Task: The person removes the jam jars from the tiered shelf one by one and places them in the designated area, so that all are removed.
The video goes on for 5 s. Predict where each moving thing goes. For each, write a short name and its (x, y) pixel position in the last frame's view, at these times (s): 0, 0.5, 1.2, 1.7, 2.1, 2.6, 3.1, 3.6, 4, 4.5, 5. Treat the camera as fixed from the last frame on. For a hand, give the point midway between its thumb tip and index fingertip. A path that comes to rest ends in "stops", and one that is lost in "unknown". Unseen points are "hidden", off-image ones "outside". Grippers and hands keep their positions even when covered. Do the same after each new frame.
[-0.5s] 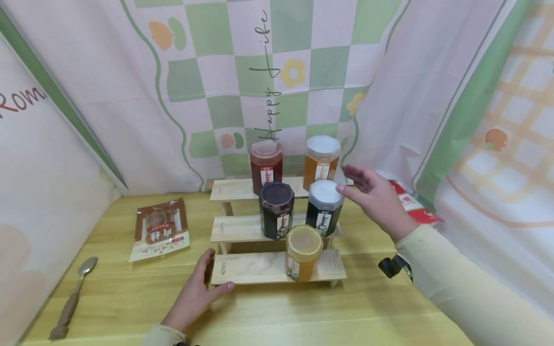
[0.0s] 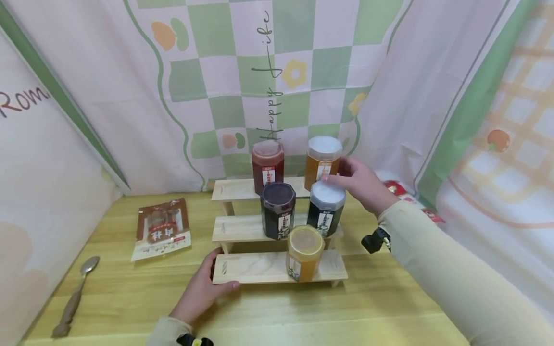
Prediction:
orange jam jar with white lid: (323, 161) (324, 162) (335, 163) (350, 165) (360, 168) (365, 175) (368, 184) (371, 189) (376, 192) (381, 200) (381, 203)
right hand: (337, 167) (332, 165) (344, 165) (359, 169) (369, 170) (374, 175) (377, 181) (381, 185) (386, 188) (391, 194) (391, 200)

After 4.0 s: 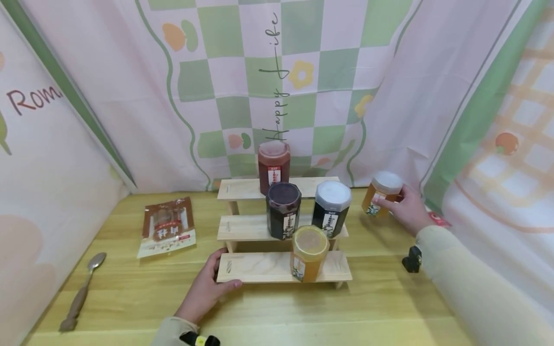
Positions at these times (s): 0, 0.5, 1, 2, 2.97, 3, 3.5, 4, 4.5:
orange jam jar with white lid: (382, 194) (386, 202) (386, 205) (385, 205) (371, 210) stops
right hand: (392, 191) (396, 196) (397, 203) (404, 201) (398, 166) (396, 164) (362, 152) (332, 148) (304, 150)

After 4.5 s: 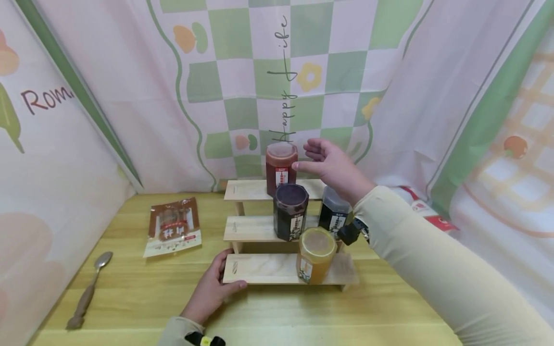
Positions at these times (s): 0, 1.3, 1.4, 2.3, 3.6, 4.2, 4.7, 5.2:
red jam jar: (281, 168) (283, 168) (286, 167) (312, 162) (346, 164) (361, 172) (375, 178) (383, 191)
right hand: (312, 152) (291, 152) (293, 151) (323, 141) (358, 143) (372, 153) (387, 159) (397, 171)

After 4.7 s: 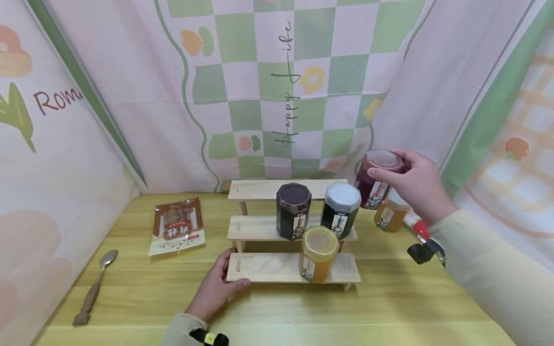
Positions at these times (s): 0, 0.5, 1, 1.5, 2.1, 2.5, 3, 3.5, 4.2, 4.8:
red jam jar: (377, 179) (388, 192) (393, 204) (398, 215) (403, 231) (408, 234) (410, 234) (409, 234) (412, 234) (415, 230)
right hand: (389, 160) (399, 172) (406, 187) (410, 201) (415, 215) (419, 220) (418, 225) (416, 231) (417, 236) (420, 230)

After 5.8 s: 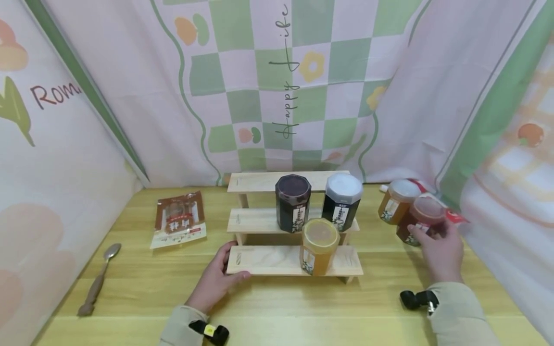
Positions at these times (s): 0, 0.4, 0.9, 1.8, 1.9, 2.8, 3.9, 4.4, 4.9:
dark jam jar with white lid: (341, 202) (341, 202) (341, 202) (341, 202) (341, 202) (341, 202) (342, 202) (348, 204) (354, 206)
right hand: (431, 218) (443, 213) (446, 203) (402, 204) (395, 205) (358, 206) (349, 206) (356, 209) (360, 210)

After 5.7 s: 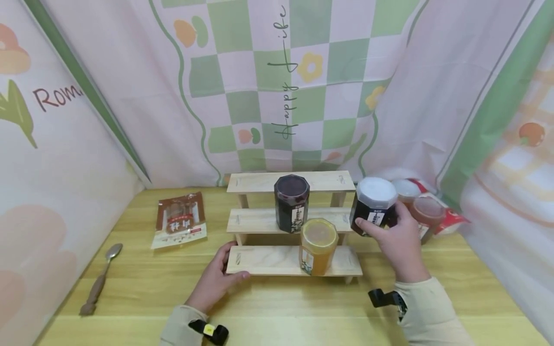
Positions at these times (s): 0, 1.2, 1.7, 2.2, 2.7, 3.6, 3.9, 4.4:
dark jam jar with white lid: (373, 207) (385, 211) (383, 217) (381, 222) (381, 223) (373, 208) (369, 203) (365, 197)
right hand: (380, 206) (396, 209) (395, 215) (395, 219) (394, 221) (384, 204) (380, 201) (374, 195)

